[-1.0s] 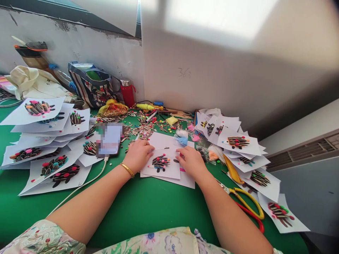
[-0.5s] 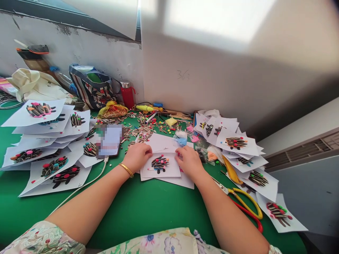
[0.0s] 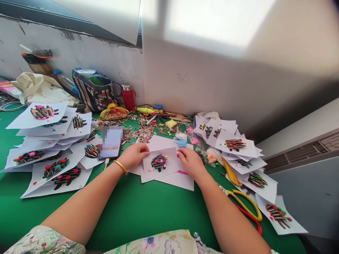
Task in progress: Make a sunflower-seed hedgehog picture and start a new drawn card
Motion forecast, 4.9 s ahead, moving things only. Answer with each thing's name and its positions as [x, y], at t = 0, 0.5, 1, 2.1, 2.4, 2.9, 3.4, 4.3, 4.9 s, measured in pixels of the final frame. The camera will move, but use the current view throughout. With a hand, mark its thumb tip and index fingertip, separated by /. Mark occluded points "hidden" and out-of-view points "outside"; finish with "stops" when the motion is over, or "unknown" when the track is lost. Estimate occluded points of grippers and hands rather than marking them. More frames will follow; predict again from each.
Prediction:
white card with sunflower-seed hedgehog: [160, 162] [163, 158] [164, 150] [67, 167] [68, 163] [73, 162] stops
plain white drawing card: hidden [156, 175] [156, 175] [156, 175] [156, 175] [157, 175] [163, 163] [163, 176] [168, 168]
thin pink stick: [183, 173] [183, 173] [183, 173] [183, 173] [183, 173] [183, 173] [183, 173] [182, 157] [186, 163]
left hand: [149, 153]/[147, 155] [152, 147]/[151, 148] [155, 149]/[154, 151] [62, 181]/[64, 173] [64, 178]/[68, 170] [148, 179]/[150, 167] [152, 171]/[155, 173] [154, 187]/[158, 187] [169, 175]/[168, 173]
right hand: [181, 153]/[177, 153] [178, 155]/[176, 156] [181, 149]/[179, 152] [183, 150]/[177, 152] [182, 150]/[176, 151] [170, 163]/[164, 161] [186, 156]/[185, 157] [184, 159]/[182, 159] [202, 158]/[196, 157]

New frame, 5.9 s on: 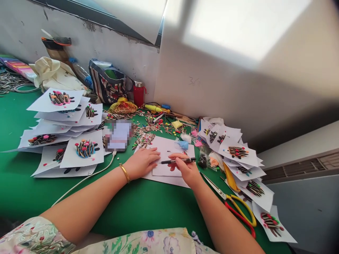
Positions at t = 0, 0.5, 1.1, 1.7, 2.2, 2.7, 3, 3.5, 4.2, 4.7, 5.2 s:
black pen: [179, 161] [174, 166] [173, 167] [175, 166] [173, 168] [175, 167] stops
right hand: [176, 159]/[171, 160] [165, 166]/[163, 167] [165, 167]/[163, 168] [167, 165]/[165, 166] [164, 168]/[162, 169] [167, 167]/[166, 169] [170, 164]/[168, 165] [167, 164]/[165, 164] [170, 163]/[168, 164] [170, 165]/[168, 167] [168, 163]/[166, 163]

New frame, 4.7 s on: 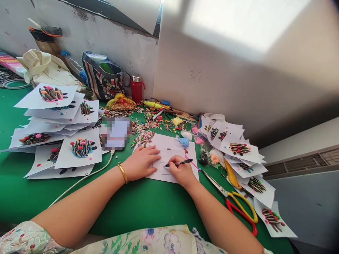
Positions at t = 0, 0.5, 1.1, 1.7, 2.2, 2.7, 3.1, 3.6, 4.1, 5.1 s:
black pen: [179, 163] [177, 163] [178, 161] [185, 161] [182, 165] [183, 164] [188, 159] [188, 160] [177, 165] [176, 167]
right hand: [171, 164]/[168, 165] [168, 162]/[166, 162] [170, 160]/[167, 158] [180, 159]/[178, 161] [174, 165]/[171, 166] [174, 164]/[172, 166] [183, 159]/[181, 162] [181, 158]/[178, 158] [168, 164]/[165, 164] [167, 167]/[164, 167]

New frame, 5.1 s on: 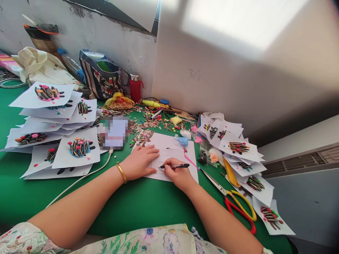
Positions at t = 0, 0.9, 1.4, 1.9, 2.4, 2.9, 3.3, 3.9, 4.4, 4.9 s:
black pen: [175, 167] [177, 162] [182, 162] [182, 163] [182, 163] [182, 162] [182, 162] [186, 159] stops
right hand: [166, 166]/[163, 167] [169, 161]/[166, 160] [174, 163]/[172, 164] [173, 164]/[171, 165] [173, 165]/[171, 166] [174, 165]/[172, 166] [175, 165]/[172, 166] [180, 160]/[177, 162] stops

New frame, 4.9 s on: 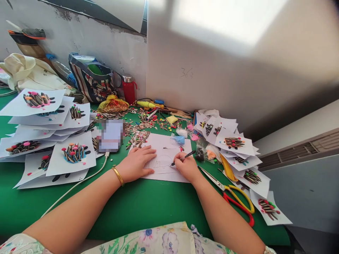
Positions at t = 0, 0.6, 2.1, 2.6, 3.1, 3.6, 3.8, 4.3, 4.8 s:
black pen: [183, 158] [184, 157] [185, 155] [185, 155] [186, 154] [185, 156] [178, 160] [172, 163] [173, 163]
right hand: [176, 161]/[174, 163] [178, 160]/[175, 162] [180, 157]/[177, 158] [179, 157]/[177, 159] [181, 156]/[178, 157] [177, 154]/[174, 151] [170, 159]/[166, 157] [165, 162]/[161, 161] [166, 162]/[162, 160]

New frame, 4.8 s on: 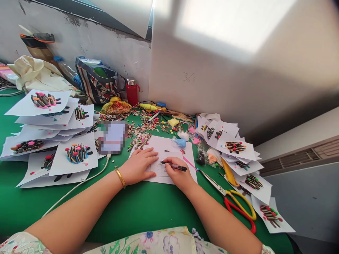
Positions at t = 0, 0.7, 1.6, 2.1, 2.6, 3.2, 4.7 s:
black pen: [174, 166] [176, 166] [176, 166] [177, 166] [177, 165] [177, 165] [184, 161]
right hand: [168, 165]/[163, 162] [169, 165]/[164, 164] [169, 164]/[165, 162] [170, 165]/[165, 164] [170, 164]/[166, 163] [170, 163]/[166, 161] [176, 158]/[173, 154]

